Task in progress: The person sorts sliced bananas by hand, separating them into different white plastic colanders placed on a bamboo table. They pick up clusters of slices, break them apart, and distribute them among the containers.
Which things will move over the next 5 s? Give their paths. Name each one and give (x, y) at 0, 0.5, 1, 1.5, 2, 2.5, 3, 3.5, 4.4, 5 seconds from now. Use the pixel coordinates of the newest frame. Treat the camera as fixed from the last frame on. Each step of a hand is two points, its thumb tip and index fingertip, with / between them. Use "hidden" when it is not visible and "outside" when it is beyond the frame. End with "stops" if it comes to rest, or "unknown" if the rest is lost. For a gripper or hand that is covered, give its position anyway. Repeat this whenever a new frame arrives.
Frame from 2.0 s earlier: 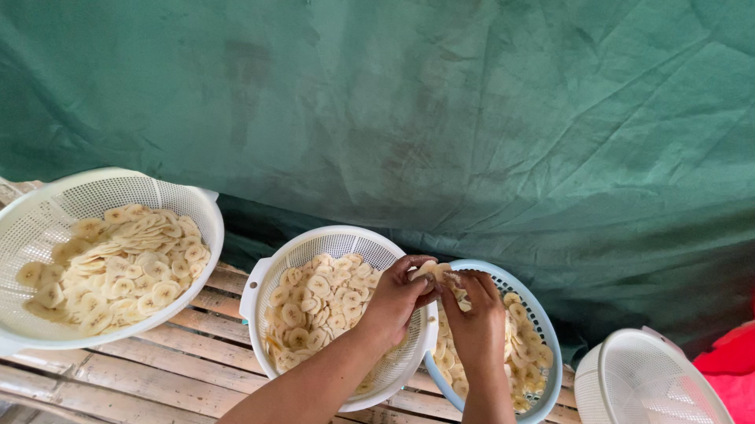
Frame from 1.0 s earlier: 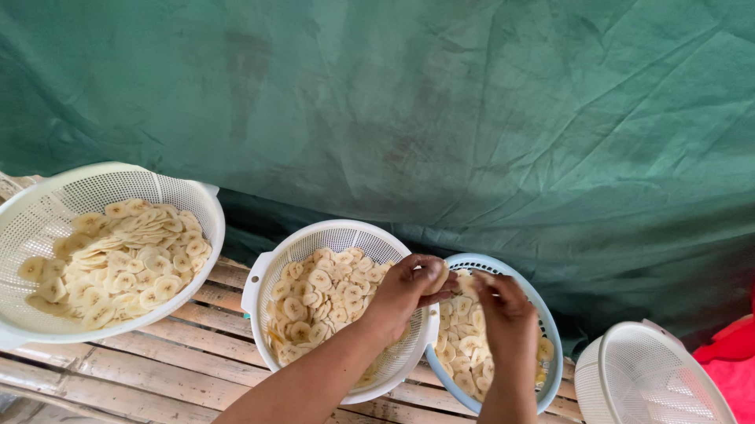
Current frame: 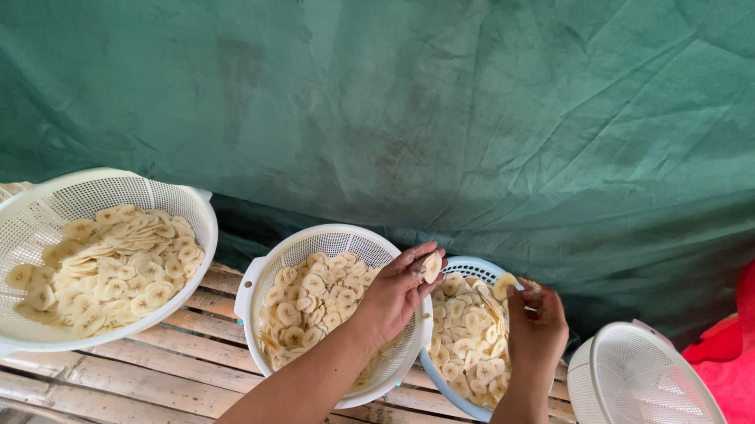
cluster of banana slices: hidden hidden hidden hidden hidden (339, 263) (357, 255) (426, 276) (422, 266) (423, 267)
left hand: (422, 271)/(435, 248) (424, 276)/(436, 254) (419, 273)/(421, 252) (377, 240)/(385, 237) (306, 295)/(342, 270) (326, 281)/(338, 268) (356, 252)/(360, 243) (408, 247)/(430, 260) (417, 274)/(426, 247) (427, 280)/(422, 251)
right hand: (511, 290)/(520, 284) (436, 292)/(442, 277) (504, 287)/(504, 295) (479, 281)/(477, 287) (467, 283)/(466, 285) (461, 284)/(462, 289) (439, 284)/(438, 277) (436, 284)/(440, 267) (469, 283)/(468, 278) (488, 287)/(492, 282)

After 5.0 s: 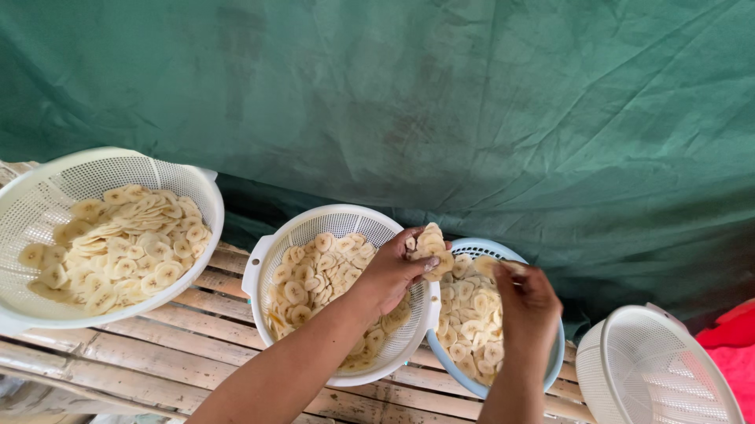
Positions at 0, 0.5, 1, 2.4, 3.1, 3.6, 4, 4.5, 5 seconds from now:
cluster of banana slices: (431, 250) (428, 251) (421, 249) (428, 243) (424, 246) (426, 253) (430, 279) (434, 272) (433, 270)
left hand: (435, 262)/(430, 233) (441, 263)/(435, 243) (417, 246)/(421, 230) (430, 263)/(431, 231) (428, 251)/(427, 239) (425, 263)/(434, 243) (424, 278)/(443, 268) (437, 267)/(449, 261) (435, 267)/(439, 263)
right hand: (497, 270)/(501, 265) (477, 273)/(481, 265) (510, 281)/(519, 277) (441, 279)/(445, 259) (494, 269)/(501, 265) (486, 267)/(488, 261) (441, 275)/(443, 255) (491, 266)/(497, 258) (474, 265)/(470, 263)

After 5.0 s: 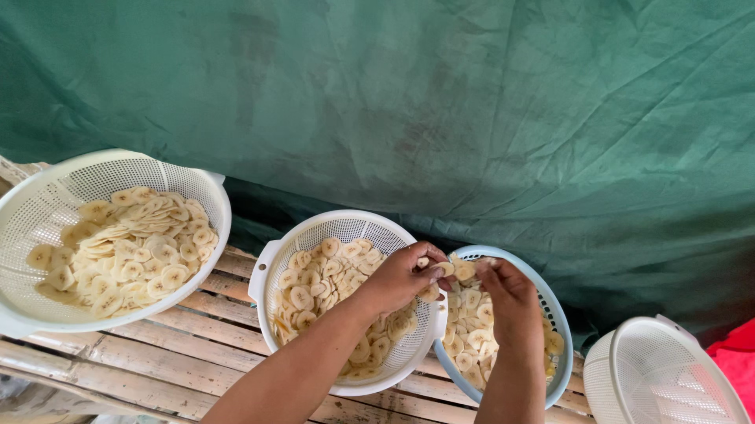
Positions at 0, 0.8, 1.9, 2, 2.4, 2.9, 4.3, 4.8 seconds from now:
right hand: (480, 268)/(476, 267) (467, 266)/(463, 263) (506, 261)/(510, 260) (475, 267)/(477, 260) (506, 270)/(511, 267) (457, 275)/(455, 266) (496, 280)/(496, 275) (479, 279)/(483, 273)

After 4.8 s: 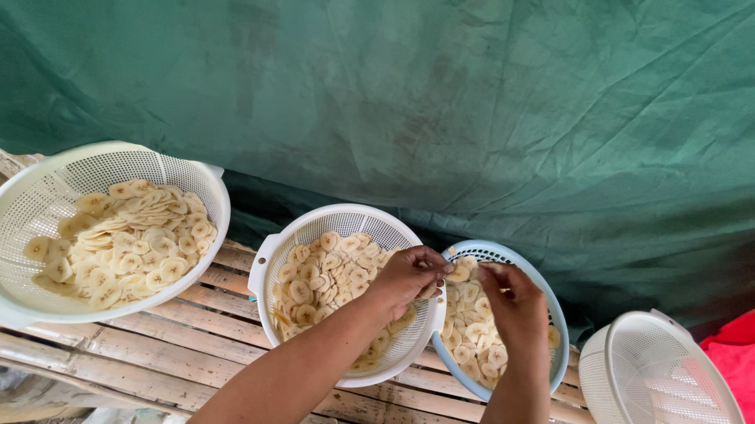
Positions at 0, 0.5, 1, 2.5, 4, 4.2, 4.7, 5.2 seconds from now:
left hand: (447, 268)/(445, 270) (428, 280)/(446, 242) (419, 274)/(427, 225) (439, 275)/(444, 242) (325, 272)/(335, 241) (334, 276)/(333, 243) (334, 279)/(333, 242) (336, 251)/(337, 242)
right hand: (479, 275)/(483, 268) (473, 277)/(480, 266) (490, 270)/(500, 274) (535, 276)/(535, 275) (544, 278)/(541, 282) (536, 277)/(533, 279) (521, 275)/(518, 280) (520, 275)/(516, 278)

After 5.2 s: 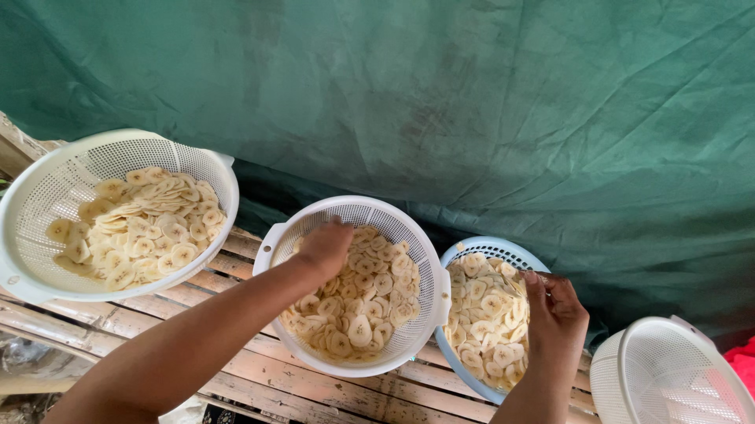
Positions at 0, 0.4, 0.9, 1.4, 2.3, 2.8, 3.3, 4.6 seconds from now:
cluster of banana slices: hidden (384, 227) (415, 235) (414, 239) (427, 238) (427, 236) (424, 238) (429, 244)
left hand: (345, 245)/(346, 237) (386, 229)/(387, 216) (391, 219)/(399, 217) (410, 234)/(418, 227) (419, 253)/(432, 227) (413, 240)/(425, 225) (409, 240)/(423, 221) (418, 256)/(436, 228)
right hand: (530, 274)/(526, 278) (444, 262)/(445, 245) (440, 247)/(439, 237) (431, 244)/(435, 236) (432, 253)/(444, 248) (426, 253)/(438, 248) (447, 249)/(451, 245) (441, 268)/(439, 254)

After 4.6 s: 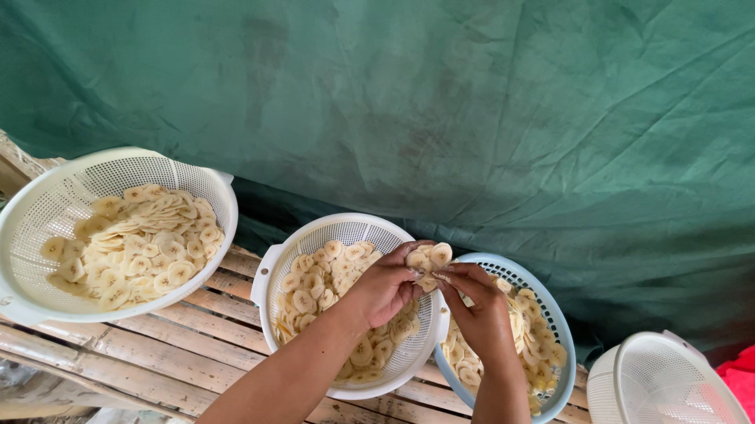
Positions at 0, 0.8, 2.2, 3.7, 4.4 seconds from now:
cluster of banana slices: (428, 261) (428, 259) (428, 267) (436, 292) (436, 285)
left hand: (417, 273)/(435, 246) (428, 276)/(431, 240) (434, 278)/(437, 252) (442, 288)/(449, 274) (435, 278)/(444, 269)
right hand: (440, 285)/(438, 271) (484, 286)/(487, 276) (521, 295)/(524, 285) (456, 281)/(458, 267) (514, 307)/(531, 297)

